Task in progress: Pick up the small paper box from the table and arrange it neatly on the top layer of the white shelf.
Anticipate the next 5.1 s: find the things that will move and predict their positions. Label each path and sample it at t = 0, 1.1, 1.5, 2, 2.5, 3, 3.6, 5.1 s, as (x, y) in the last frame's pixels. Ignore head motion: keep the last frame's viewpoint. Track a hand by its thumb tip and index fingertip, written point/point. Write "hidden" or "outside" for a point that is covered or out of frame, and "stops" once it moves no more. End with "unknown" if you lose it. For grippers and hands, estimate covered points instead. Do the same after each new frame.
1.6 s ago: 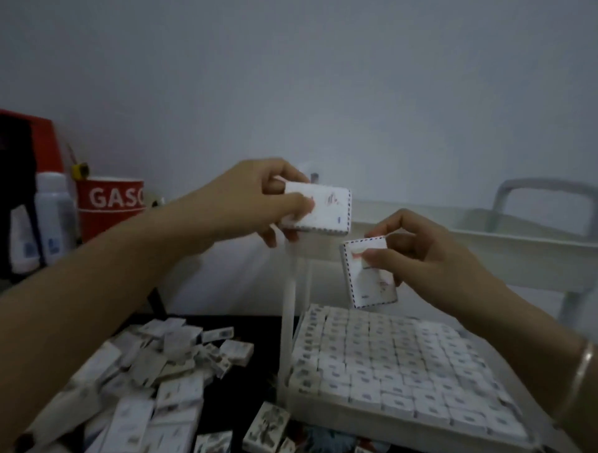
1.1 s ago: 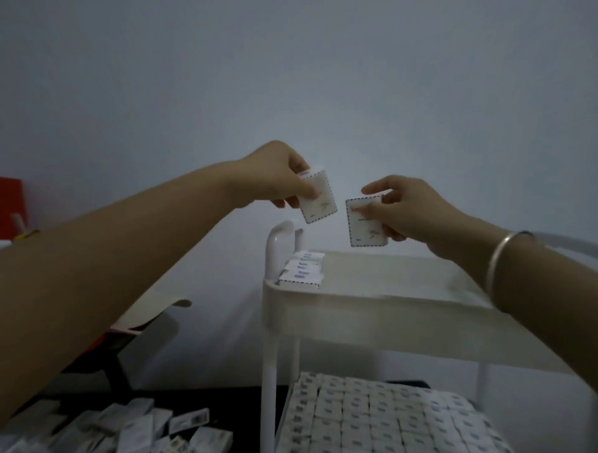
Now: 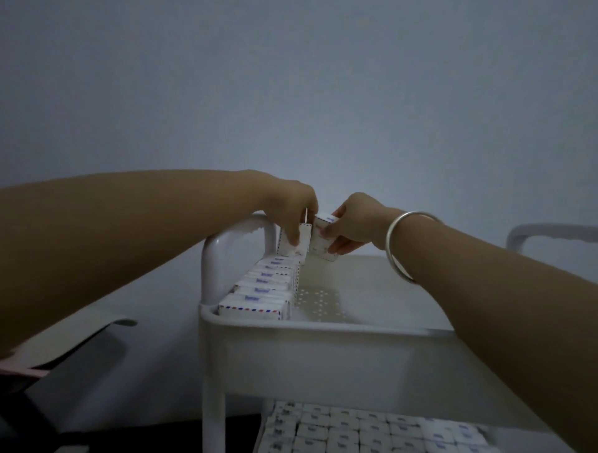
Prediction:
small white box with striped border: (324, 237) (294, 247) hidden hidden hidden hidden hidden hidden
small white box with striped border: hidden hidden hidden hidden hidden outside outside (329, 282)
left hand: (298, 243)/(305, 226) (290, 218)/(291, 222) (261, 193)/(273, 193) (144, 353)/(174, 342) outside unknown
right hand: (323, 236)/(328, 232) (301, 248)/(299, 237) (313, 253)/(296, 235) (244, 221)/(230, 233) outside unknown

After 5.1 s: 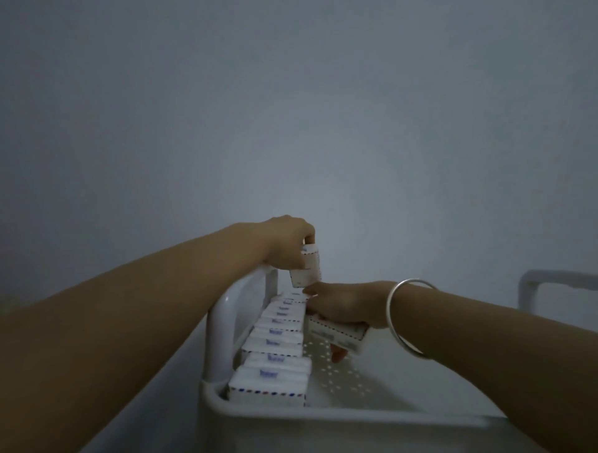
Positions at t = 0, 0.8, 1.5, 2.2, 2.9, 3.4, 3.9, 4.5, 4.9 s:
small white box with striped border: (306, 265) (296, 280) (294, 300) hidden hidden hidden hidden hidden hidden
small white box with striped border: (336, 332) (337, 339) (346, 341) (365, 364) (344, 395) stops
left hand: (306, 257)/(311, 245) (293, 268)/(301, 263) (287, 265)/(299, 289) (299, 256)/(340, 274) outside unknown
right hand: (307, 303)/(304, 311) (306, 313)/(308, 327) (311, 318)/(320, 334) (337, 350)/(333, 340) (350, 370)/(316, 326) unknown

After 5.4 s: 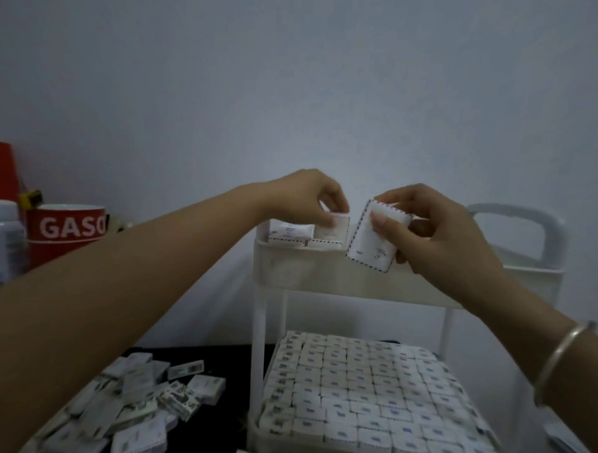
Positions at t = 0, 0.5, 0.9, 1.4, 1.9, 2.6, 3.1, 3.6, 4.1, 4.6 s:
small white box with striped border: (332, 227) (325, 238) hidden hidden hidden hidden hidden hidden hidden hidden
small white box with striped border: (378, 235) (351, 224) (328, 234) hidden hidden hidden hidden hidden hidden hidden
small white box with striped border: hidden hidden hidden outside outside outside (175, 413) (270, 271) (285, 190) (326, 199)
small white box with striped border: (137, 441) (137, 441) (137, 441) (137, 441) (137, 441) (149, 437) (239, 371) (367, 185) (326, 226) (323, 228)
left hand: (333, 222)/(346, 209) (316, 229)/(343, 237) (293, 212)/(326, 225) (233, 246)/(267, 245) outside outside (144, 416)/(181, 382) (254, 254)/(287, 241) (284, 173)/(294, 149) (358, 172)/(322, 166)
right hand: (376, 212)/(378, 203) (339, 208)/(350, 200) (324, 223)/(320, 224) (311, 209)/(299, 202) outside/(99, 450) outside/(142, 404) (218, 362)/(221, 346) (371, 155)/(357, 163) (328, 222)/(325, 215) (334, 229)/(325, 228)

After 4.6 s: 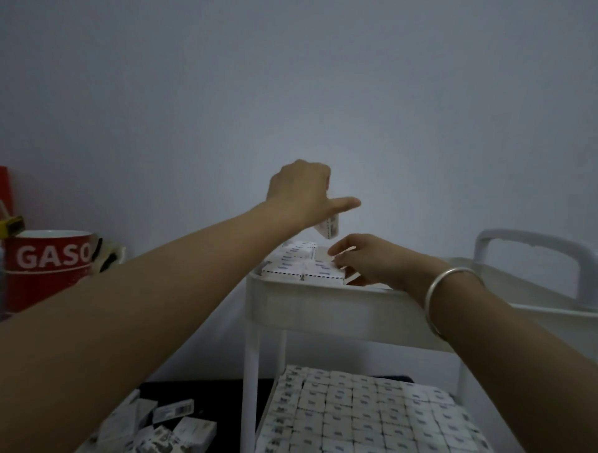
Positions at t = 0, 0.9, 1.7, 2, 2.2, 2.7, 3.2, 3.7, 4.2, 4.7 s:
small white box with striped border: (327, 224) (319, 252) hidden hidden hidden hidden hidden hidden hidden hidden
small white box with striped border: outside outside outside outside outside outside (193, 395) (274, 229) (315, 204) (327, 235)
small white box with striped border: outside outside outside outside outside outside (254, 385) (343, 229) (320, 250) hidden
left hand: (361, 197)/(323, 190) (353, 220)/(308, 227) (149, 386)/(155, 407) outside outside outside (195, 396)/(205, 353) (276, 231)/(270, 198) (314, 191)/(323, 172) (327, 230)/(335, 214)
right hand: (336, 257)/(327, 255) (356, 266)/(330, 263) (301, 254)/(265, 247) outside outside outside (270, 384)/(289, 332) (345, 224)/(352, 200) (320, 246)/(316, 243) (334, 256)/(339, 254)

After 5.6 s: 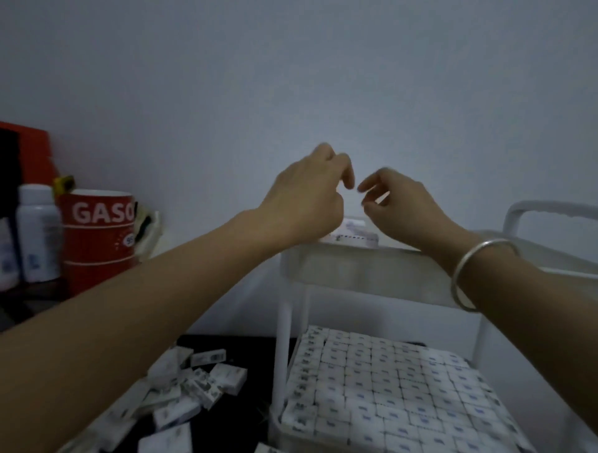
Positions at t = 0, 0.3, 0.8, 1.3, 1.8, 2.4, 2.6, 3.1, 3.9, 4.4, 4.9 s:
small white box with striped border: outside outside outside outside outside (312, 148) (344, 130) (342, 162) (355, 207) (350, 215) hidden
small white box with striped border: (165, 440) (165, 440) outside outside (231, 396) (397, 175) (387, 187) (359, 213) hidden hidden hidden
left hand: (331, 187)/(354, 180) (212, 322)/(224, 322) outside outside outside/(161, 427) (362, 153)/(329, 132) (371, 147)/(332, 109) (346, 153)/(345, 145) (352, 205)/(362, 194) (352, 206)/(348, 209) (359, 197)/(361, 195)
right hand: (367, 198)/(358, 188) (265, 337)/(229, 328) (170, 445)/(172, 443) outside/(175, 435) (233, 388)/(224, 372) (396, 161)/(407, 135) (382, 173)/(391, 161) (353, 211)/(358, 199) (372, 230)/(369, 221) (370, 236)/(359, 238) (378, 219)/(368, 211)

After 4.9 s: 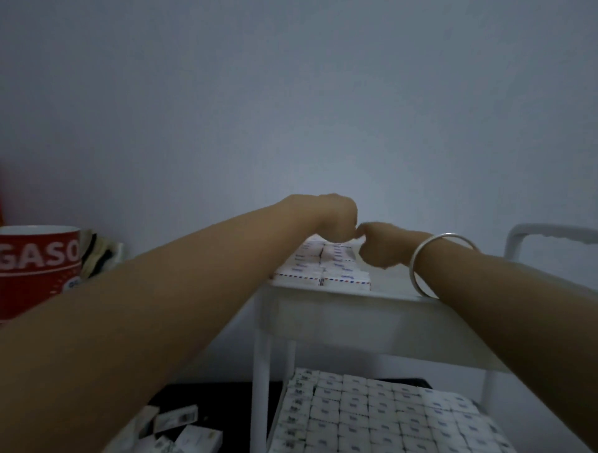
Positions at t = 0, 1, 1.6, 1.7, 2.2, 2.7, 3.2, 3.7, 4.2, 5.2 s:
small white box with striped border: hidden hidden hidden hidden outside outside outside (257, 321) (332, 189) (342, 239)
small white box with striped border: hidden hidden hidden hidden outside outside outside (339, 376) (395, 208) (368, 230)
small white box with striped border: (117, 437) (117, 437) outside outside outside outside outside outside hidden hidden
left hand: (345, 225)/(347, 222) outside/(77, 434) outside outside outside outside outside (285, 356)/(294, 274) (330, 182)/(352, 162) (341, 244)/(346, 227)
right hand: (367, 248)/(356, 238) (160, 407)/(171, 396) outside/(164, 449) outside/(176, 450) outside outside outside (337, 369)/(325, 327) (397, 199)/(392, 187) (370, 218)/(363, 211)

